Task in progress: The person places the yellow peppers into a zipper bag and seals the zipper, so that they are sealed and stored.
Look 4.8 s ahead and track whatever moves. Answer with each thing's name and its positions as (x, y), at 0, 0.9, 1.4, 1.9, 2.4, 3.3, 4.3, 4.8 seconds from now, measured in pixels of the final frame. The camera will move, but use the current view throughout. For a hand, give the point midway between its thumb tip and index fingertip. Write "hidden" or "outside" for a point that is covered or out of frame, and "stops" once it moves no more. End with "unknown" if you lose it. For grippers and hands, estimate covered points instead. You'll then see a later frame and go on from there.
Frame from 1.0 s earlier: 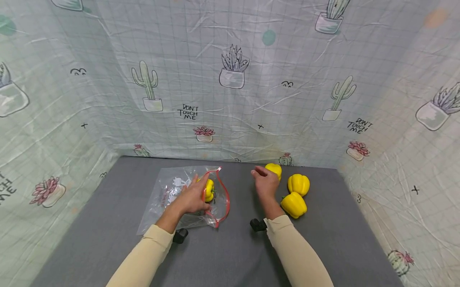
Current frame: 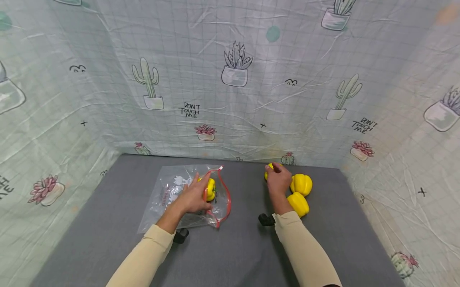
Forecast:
yellow bell pepper: (271, 170) (274, 170) (273, 170) (270, 168) (268, 168) (265, 169) (254, 174) (248, 181)
right hand: (269, 164) (275, 166) (274, 167) (271, 166) (268, 165) (264, 166) (253, 171) (247, 178)

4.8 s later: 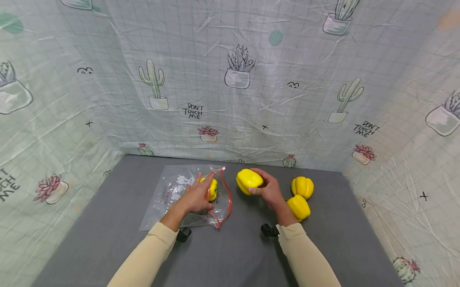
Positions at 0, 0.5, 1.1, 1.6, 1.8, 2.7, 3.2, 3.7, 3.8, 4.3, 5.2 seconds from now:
yellow bell pepper: (249, 182) (244, 186) (242, 189) (238, 192) (235, 194) (227, 197) stops
right hand: (249, 179) (244, 184) (241, 187) (237, 190) (234, 191) (226, 194) stops

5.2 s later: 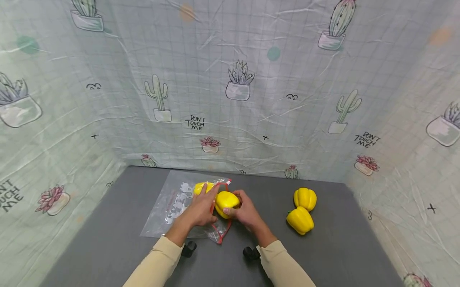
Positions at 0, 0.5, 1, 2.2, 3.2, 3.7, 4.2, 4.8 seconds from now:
yellow bell pepper: (205, 191) (204, 190) (202, 188) (199, 187) (198, 185) (196, 185) stops
yellow bell pepper: (227, 204) (226, 203) (224, 201) (222, 201) (220, 197) (217, 196) (216, 197) (212, 195)
right hand: (226, 202) (224, 201) (222, 199) (222, 199) (222, 200) (219, 197) (221, 199) (215, 206)

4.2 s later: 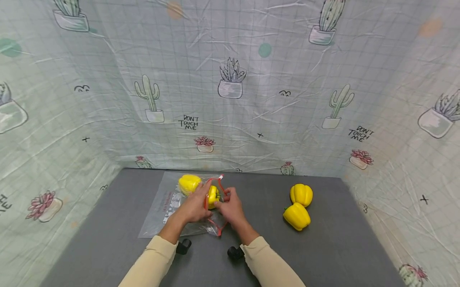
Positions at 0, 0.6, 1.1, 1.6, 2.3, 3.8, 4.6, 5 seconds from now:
yellow bell pepper: (211, 197) (208, 195) (201, 189) stops
yellow bell pepper: (297, 216) (297, 216) (297, 216) (297, 216) (297, 216) (295, 215) (291, 212) (285, 210)
right hand: (216, 199) (211, 206) (210, 202) (225, 195) (256, 190) (298, 212) (293, 211) (287, 208)

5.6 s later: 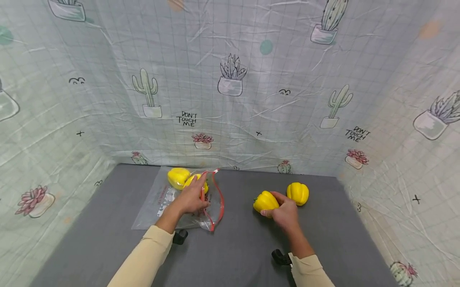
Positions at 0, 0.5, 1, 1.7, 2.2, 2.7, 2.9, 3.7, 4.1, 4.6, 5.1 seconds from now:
yellow bell pepper: (266, 203) (250, 200) (243, 200) (233, 202) (228, 204) (223, 205) (222, 205) (216, 204) (214, 203) (210, 206) (207, 204)
right hand: (266, 202) (248, 199) (240, 199) (231, 202) (225, 203) (220, 206) (218, 205) (215, 203) (215, 202) (211, 205) (211, 202)

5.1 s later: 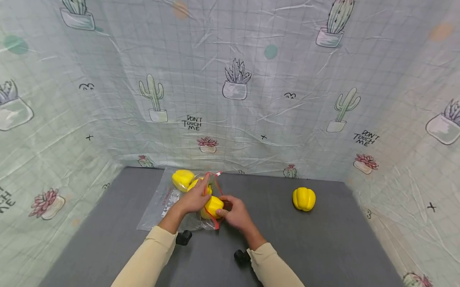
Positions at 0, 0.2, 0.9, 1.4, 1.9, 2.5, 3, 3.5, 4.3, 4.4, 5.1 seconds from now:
yellow bell pepper: (212, 208) (210, 208) (205, 209) (203, 209) (198, 211) (195, 211) (191, 211) stops
right hand: (216, 206) (212, 205) (211, 205) (210, 209) (208, 211) (208, 213) (207, 216) (220, 201) (265, 186) (271, 185) (305, 186)

